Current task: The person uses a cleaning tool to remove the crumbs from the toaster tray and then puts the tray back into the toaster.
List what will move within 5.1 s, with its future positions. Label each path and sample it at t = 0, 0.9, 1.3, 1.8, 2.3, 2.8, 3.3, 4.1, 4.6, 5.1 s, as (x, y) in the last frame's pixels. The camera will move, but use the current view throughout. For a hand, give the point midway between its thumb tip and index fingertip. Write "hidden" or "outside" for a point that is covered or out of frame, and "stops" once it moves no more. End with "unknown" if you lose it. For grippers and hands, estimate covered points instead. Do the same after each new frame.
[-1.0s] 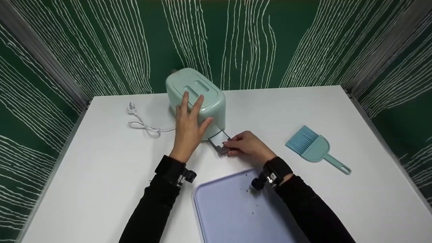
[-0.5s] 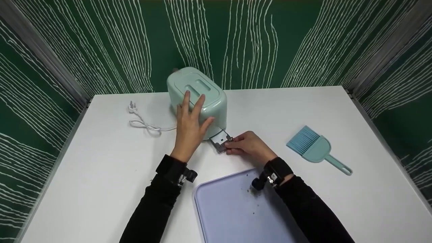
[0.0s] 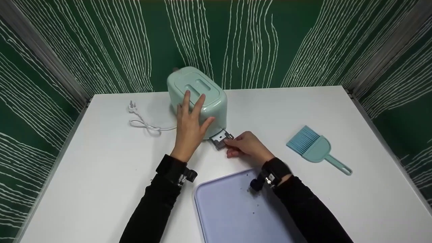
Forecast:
right hand: (234, 144) (229, 140) (228, 138) (228, 138) (228, 139) (227, 138) (227, 137) (226, 136) (225, 137) (234, 136)

